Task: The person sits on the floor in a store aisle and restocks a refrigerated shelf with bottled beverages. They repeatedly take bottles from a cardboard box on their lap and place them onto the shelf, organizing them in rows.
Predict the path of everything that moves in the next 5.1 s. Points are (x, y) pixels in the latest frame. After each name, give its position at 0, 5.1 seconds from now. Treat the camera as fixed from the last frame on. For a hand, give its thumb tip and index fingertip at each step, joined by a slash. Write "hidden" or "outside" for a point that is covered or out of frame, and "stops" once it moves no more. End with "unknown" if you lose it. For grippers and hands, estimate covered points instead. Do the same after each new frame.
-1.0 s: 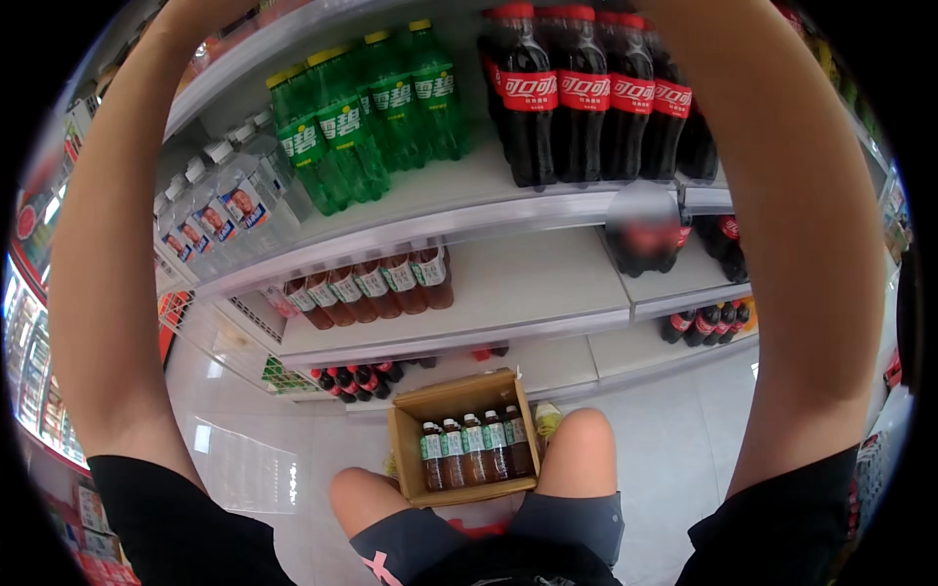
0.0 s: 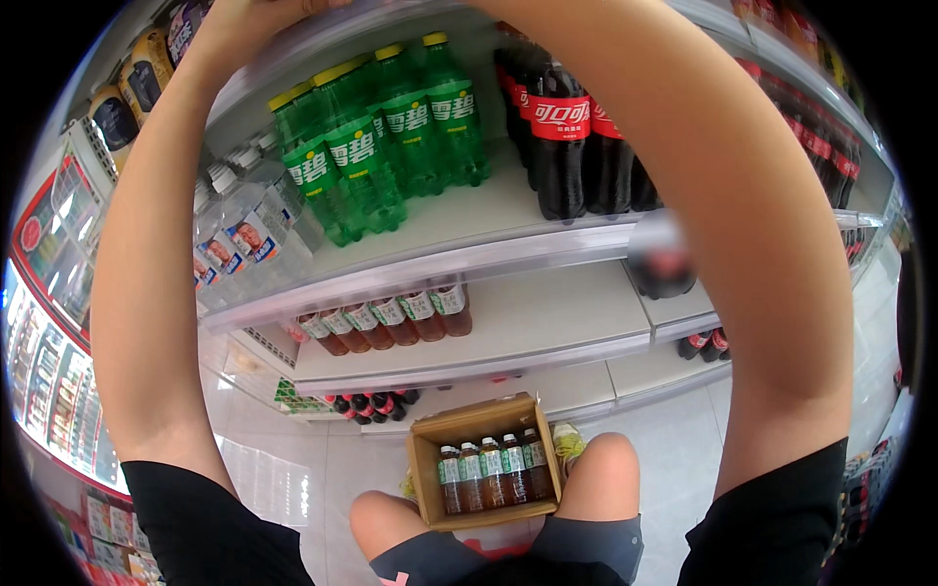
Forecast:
right hand: outside (791, 408)/(772, 370)

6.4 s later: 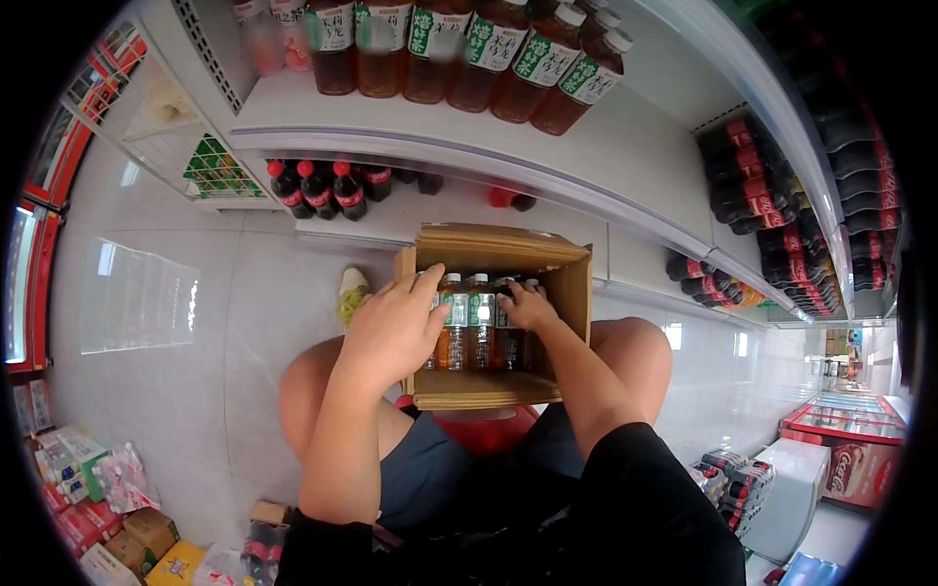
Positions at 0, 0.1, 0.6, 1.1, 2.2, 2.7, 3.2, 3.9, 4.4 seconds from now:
tea bottle with green-white label: (504, 325) (504, 325) (507, 325) (518, 329) (728, 401) (715, 399) (710, 399) (705, 368) (689, 366)
tea bottle with green-white label: (478, 322) (478, 322) (478, 322) (481, 323) (518, 304) (514, 301) stops
left hand: (445, 310)/(438, 272) (450, 309)/(442, 271) (469, 316)/(458, 272) (479, 322)/(467, 283) (544, 347)/(531, 289) (544, 349)/(530, 289) (537, 349)/(522, 289) (543, 352)/(530, 293) (538, 348)/(523, 286)
right hand: (500, 298)/(509, 280) (502, 290)/(511, 274) (493, 290)/(498, 289) (512, 310)/(522, 292) (711, 326)/(727, 315) (714, 315)/(725, 314) (698, 384)/(701, 349) (730, 369)/(715, 321) (677, 349)/(679, 305)

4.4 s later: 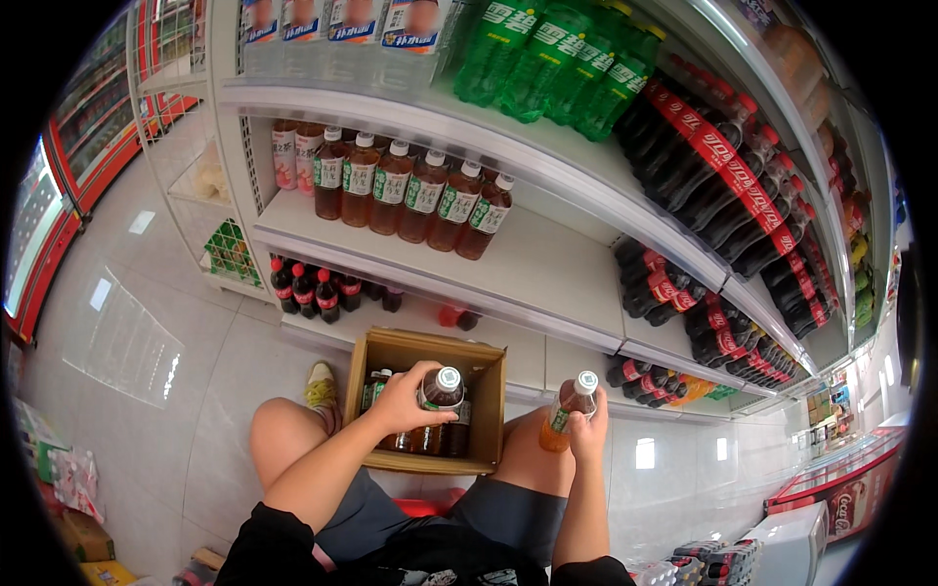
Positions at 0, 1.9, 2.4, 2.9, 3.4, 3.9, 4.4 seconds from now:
tea bottle with green-white label: (567, 413) (558, 234) (522, 179) hidden hidden hidden hidden
tea bottle with green-white label: (440, 391) (424, 396) (420, 395) (422, 392) (427, 390) (437, 389) (438, 394)
left hand: (452, 417)/(441, 370) (442, 430)/(435, 373) (438, 436)/(431, 365) (437, 430)/(430, 361) (441, 416)/(428, 367) (450, 418)/(437, 372) (451, 419)/(437, 374)
right hand: (571, 412)/(582, 384) (561, 231)/(570, 223) (511, 192)/(523, 181) (523, 209)/(530, 204) (532, 344)/(542, 326) (502, 390)/(505, 381) (490, 394)/(492, 388)

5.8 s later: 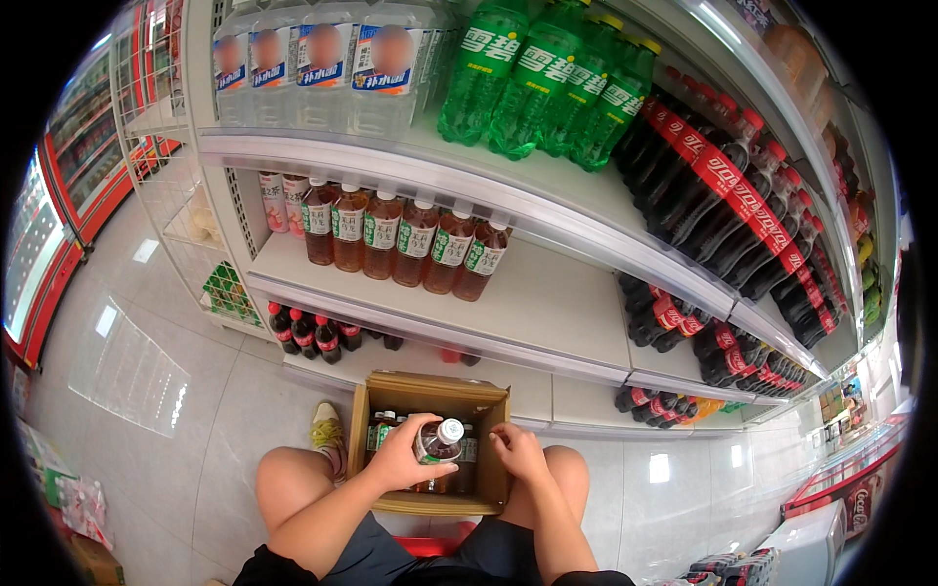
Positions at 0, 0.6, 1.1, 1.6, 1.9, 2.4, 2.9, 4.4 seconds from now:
right hand: (493, 435)/(496, 430) (493, 436)/(495, 430) (500, 438)/(505, 433) (500, 478)/(515, 459) (488, 481)/(502, 466) (462, 497)/(467, 480) (435, 503)/(447, 474) (424, 488)/(436, 456)

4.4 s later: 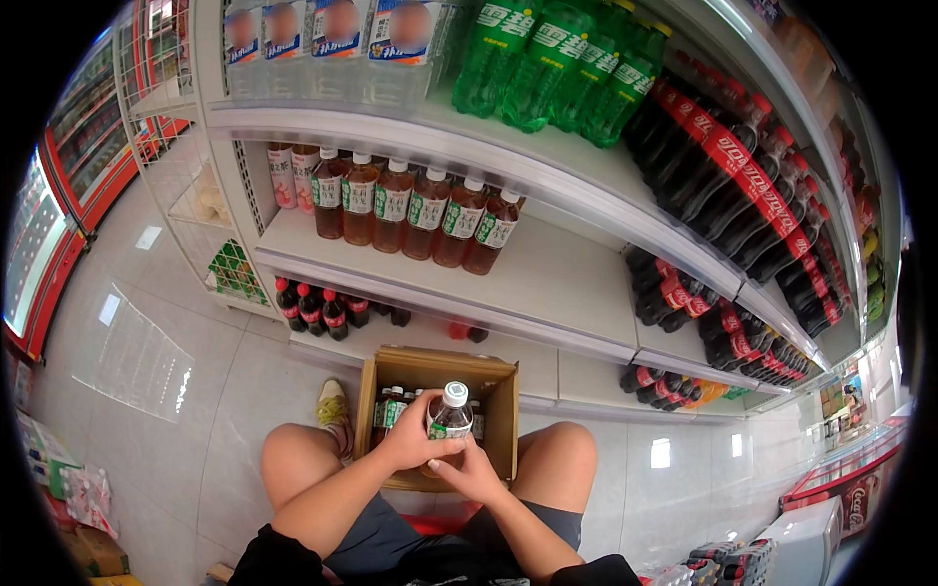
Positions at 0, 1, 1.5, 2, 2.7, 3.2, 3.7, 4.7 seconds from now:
tea bottle with green-white label: (448, 419) (447, 418) (443, 413) (455, 413) (446, 415) (460, 415) (484, 362) (532, 214)
left hand: (461, 446)/(448, 395) (460, 441)/(443, 395) (460, 434)/(440, 390) (470, 435)/(452, 391) (462, 434)/(442, 388) (479, 428)/(451, 385) (457, 354)/(420, 285) (530, 207)/(549, 181)
right hand: (432, 464)/(445, 431) (582, 430)/(646, 338) (651, 421)/(788, 150) (700, 411)/(809, 127) (581, 412)/(638, 268) (444, 467)/(454, 416) (477, 404)/(465, 355) (583, 369)/(590, 352)

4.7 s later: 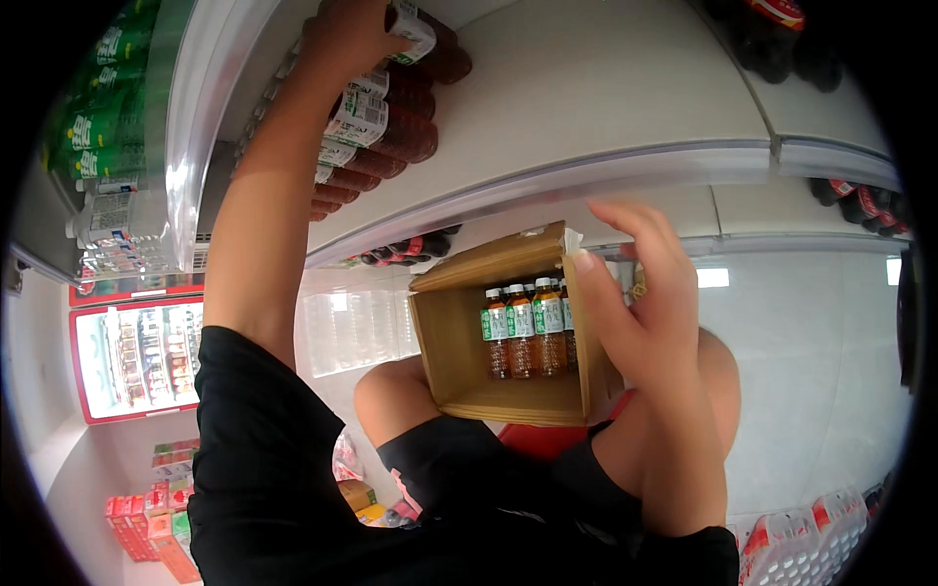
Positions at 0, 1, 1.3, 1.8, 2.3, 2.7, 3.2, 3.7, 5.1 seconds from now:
tea bottle with green-white label: (421, 40) (423, 49) (398, 50) stops
left hand: (404, 39)/outside (426, 50)/(437, 23) (462, 159)/(476, 116) (391, 375)/(388, 364) (402, 373)/(399, 363) (411, 371)/(405, 357) (500, 347)/(498, 315) (565, 306)/(549, 266) (535, 306)/(527, 290)
right hand: (589, 257)/(601, 212) (590, 275)/(604, 227) (620, 322)/(692, 196) unknown

